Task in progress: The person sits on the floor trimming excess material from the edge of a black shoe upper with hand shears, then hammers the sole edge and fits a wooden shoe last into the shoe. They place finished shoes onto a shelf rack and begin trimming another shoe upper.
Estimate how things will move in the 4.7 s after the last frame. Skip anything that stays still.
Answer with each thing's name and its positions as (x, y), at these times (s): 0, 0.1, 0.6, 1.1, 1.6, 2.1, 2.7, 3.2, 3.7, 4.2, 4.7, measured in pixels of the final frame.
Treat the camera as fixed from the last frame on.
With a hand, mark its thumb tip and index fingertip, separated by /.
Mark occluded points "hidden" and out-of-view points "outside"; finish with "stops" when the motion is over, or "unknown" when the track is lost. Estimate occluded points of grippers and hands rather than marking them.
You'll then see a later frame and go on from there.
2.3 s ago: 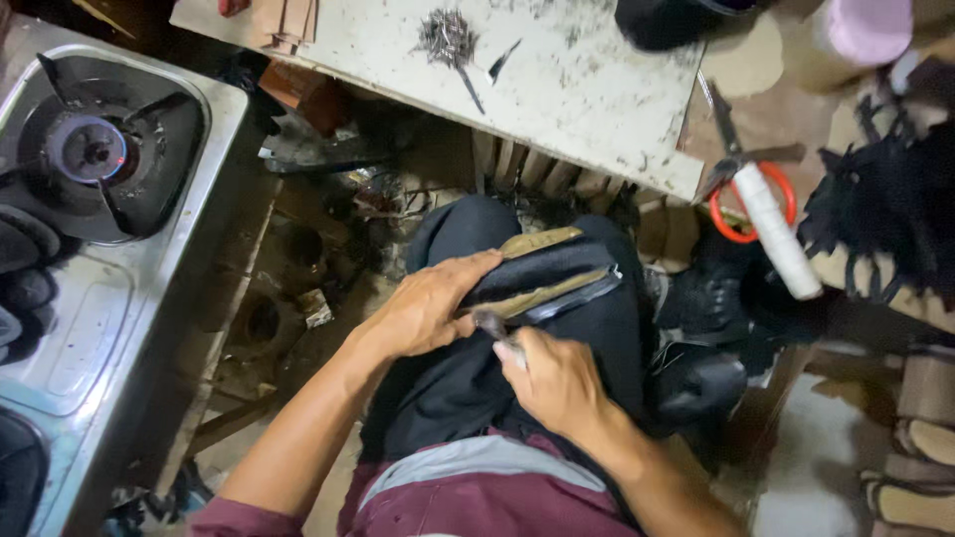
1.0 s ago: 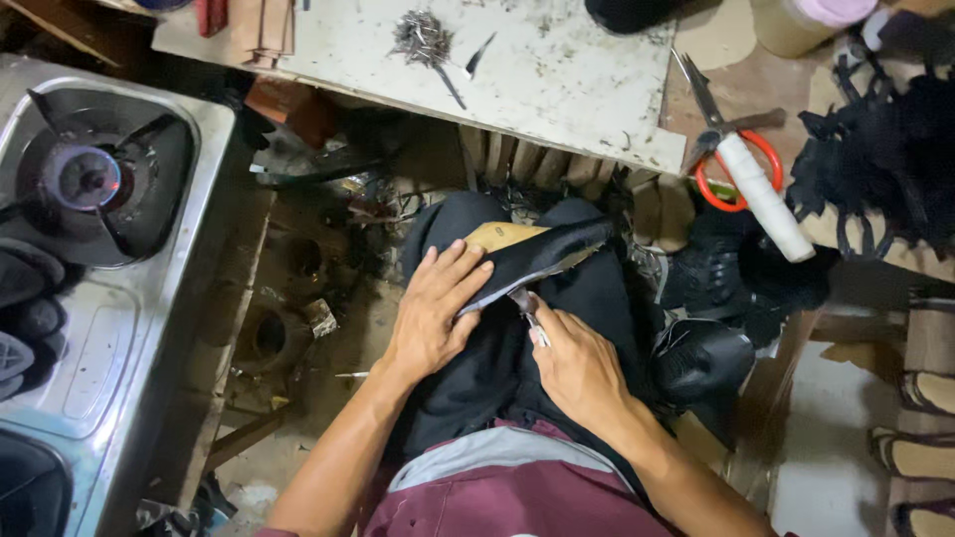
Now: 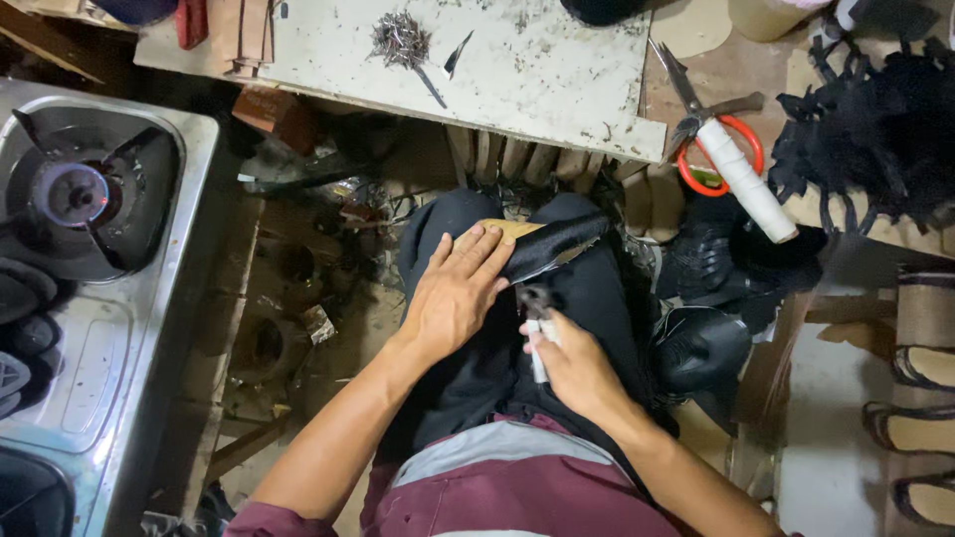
black shoe on wooden last: (531, 246) (534, 245) (544, 238) (552, 237) (556, 235) (555, 231) (522, 242) stops
white-handled lasting pliers: (536, 331) (556, 309) (565, 296) (575, 296) (605, 282) (573, 275) (563, 267) (537, 299) (556, 281) (609, 239) (606, 242)
left hand: (504, 285)/(508, 239) (500, 291)/(509, 240) (529, 269)/(533, 220) (554, 251)/(552, 208) (546, 252)/(551, 196) (536, 261)/(548, 195) (463, 287)/(460, 237) (453, 282)/(460, 242) (454, 274)/(461, 235) (454, 265)/(460, 227) (490, 287)/(459, 215)
right hand: (537, 332)/(529, 316) (554, 324)/(544, 305) (560, 306)/(560, 292) (578, 310)/(585, 310) (590, 280)/(598, 273) (569, 287)/(582, 292) (558, 277)/(568, 283) (519, 296)/(531, 281) (540, 288)/(548, 282) (597, 252)/(589, 266) (591, 257)/(591, 274)

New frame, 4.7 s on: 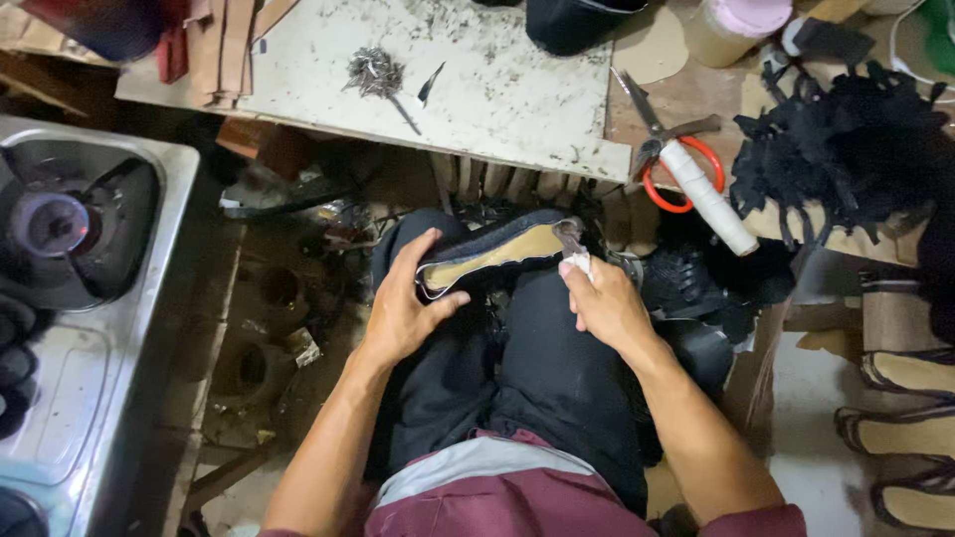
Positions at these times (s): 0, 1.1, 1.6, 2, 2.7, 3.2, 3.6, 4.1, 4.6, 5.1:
black shoe on wooden last: (495, 254) (535, 280) (521, 266) (442, 354) (475, 340) (511, 346) (505, 352) (508, 359) stops
white-handled lasting pliers: (577, 258) (556, 391) (520, 330) (520, 228) (510, 233) (562, 314) (543, 316) (542, 313) (548, 316) (547, 328)
left hand: (465, 305)/(432, 236) (493, 334)/(518, 284) (479, 334)/(470, 258) (423, 355)/(426, 290) (503, 315)/(470, 250) (528, 315)/(524, 251) (515, 311)/(517, 266) (521, 318)/(526, 273) (522, 314)/(529, 275) (516, 307)/(523, 284)
right hand: (563, 273)/(564, 290) (554, 384)/(536, 382) (521, 344)/(516, 337) (524, 240)/(531, 234) (508, 237)/(506, 235) (570, 333)/(555, 308) (556, 343)/(542, 295) (583, 362)/(558, 291) (572, 350)/(559, 296) (558, 348)/(558, 309)

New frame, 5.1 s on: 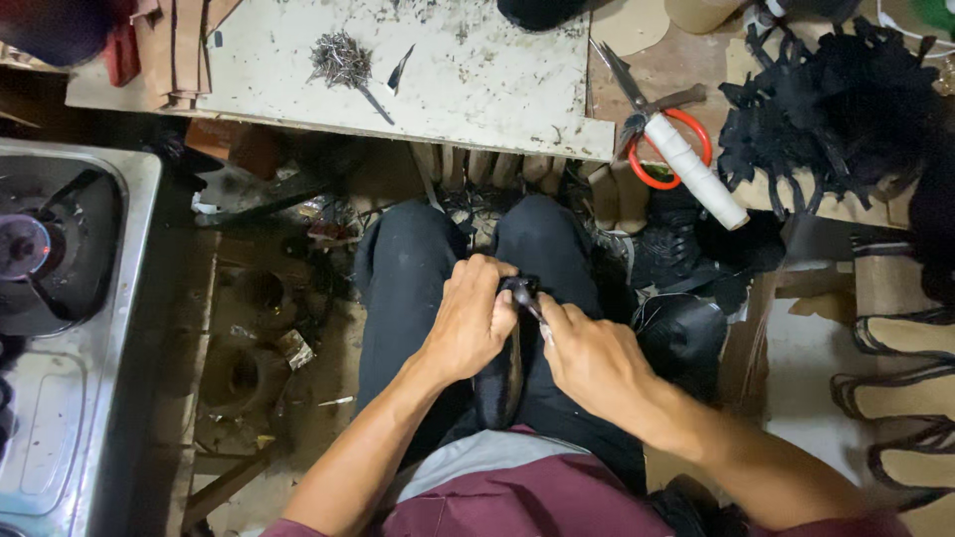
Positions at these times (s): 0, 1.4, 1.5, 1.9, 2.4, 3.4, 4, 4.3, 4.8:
black shoe on wooden last: (498, 358) (483, 355) (484, 353) (488, 357) (482, 355) (447, 284) (462, 288) (456, 293) (470, 270)
white-handled lasting pliers: (539, 318) (533, 333) (594, 371) (507, 325) (544, 375) (477, 303) (465, 327) (468, 339) (551, 407)
left hand: (506, 300)/(511, 275) (445, 268)/(472, 271) (445, 266)/(473, 274) (456, 264)/(480, 277) (447, 263)/(474, 275) (439, 304)/(428, 263) (442, 312)/(439, 276) (444, 328)/(443, 291) (359, 275)/(376, 248)
right hand: (552, 338)/(549, 297) (528, 357)/(534, 343) (555, 357)/(548, 325) (511, 343)/(525, 342) (518, 374)/(527, 363) (496, 338)/(487, 286) (474, 348)/(468, 308) (480, 374)/(475, 322) (557, 412)/(544, 366)

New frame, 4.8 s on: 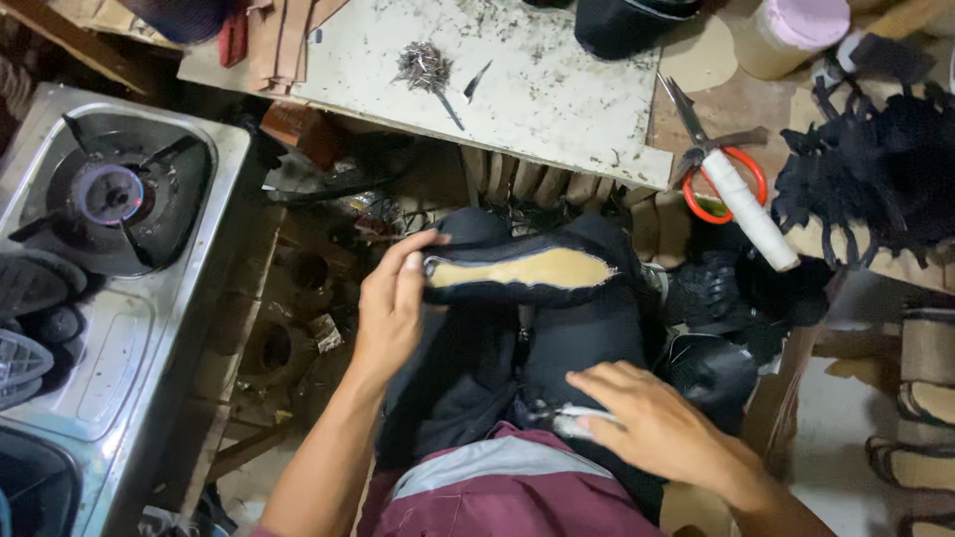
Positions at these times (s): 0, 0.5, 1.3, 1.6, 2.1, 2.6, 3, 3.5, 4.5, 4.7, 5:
black shoe on wooden last: (519, 272) (535, 254) (538, 253) (539, 261) (531, 258) (530, 257) (525, 263) (537, 253) (524, 268) (516, 274) (514, 277)
hammer with white-wrapped handle: (743, 203) (743, 203) (670, 316) (570, 306) (572, 339) (526, 298) (610, 292) (613, 282) (695, 168) stops
left hand: (417, 260)/(434, 239) (488, 288)/(480, 225) (489, 286)/(482, 229) (488, 295)/(468, 231) (480, 293)/(459, 228) (477, 291)/(457, 227) (481, 289)/(464, 231) (491, 280)/(479, 223) unknown
right hand: (585, 421)/(577, 375) (663, 264)/(672, 234) (608, 320)/(618, 281) (546, 332)/(546, 302) (519, 333)/(518, 315) (516, 323)/(518, 286) (583, 311)/(586, 301) (603, 298)/(622, 290) (577, 228)/(588, 184) (517, 304)/(504, 236) (520, 309)/(492, 237)

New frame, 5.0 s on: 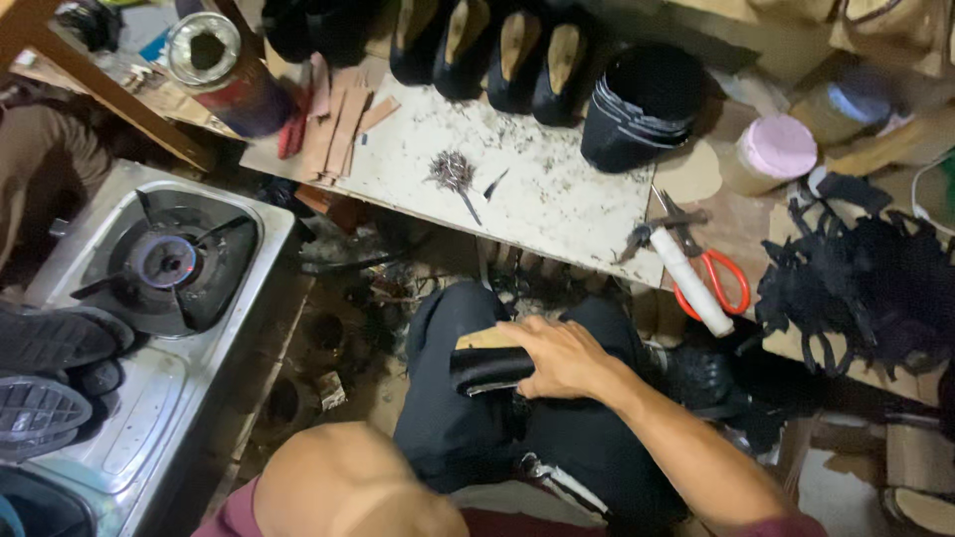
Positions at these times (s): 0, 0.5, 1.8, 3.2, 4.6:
black shoe on wooden last: (519, 362) (583, 414) (621, 426) (603, 416) (603, 416)
left hand: (526, 497)/(522, 464) (583, 440)/(578, 358) (625, 486)/(616, 399) (586, 353)/(585, 362) (588, 351)/(587, 360)
right hand: (524, 394)/(501, 324) (613, 428)/(582, 386) (896, 286)/(894, 272) (662, 390)/(662, 400) (667, 391)/(662, 389)

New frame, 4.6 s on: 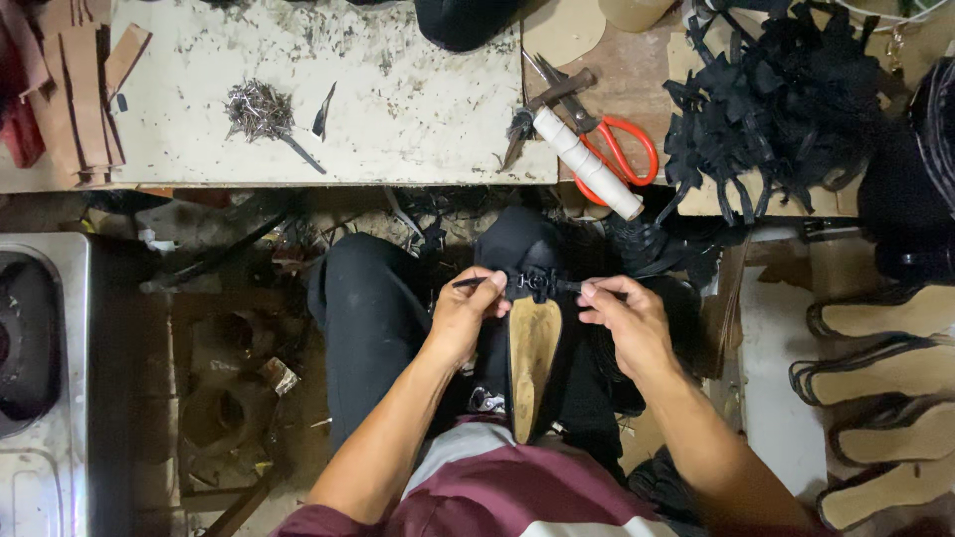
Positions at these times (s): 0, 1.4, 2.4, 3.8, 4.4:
black bow strap with metal ornament: (534, 283) (538, 319) (530, 325) (535, 277) (537, 278)
left hand: (501, 276)/(503, 286) (526, 336)/(532, 301) (518, 319)/(511, 325) (502, 274)/(502, 282) (497, 280)/(501, 287)
right hand: (591, 290)/(588, 288) (563, 328)/(555, 305) (549, 333)/(544, 310) (581, 282)/(582, 288) (588, 284)/(588, 291)

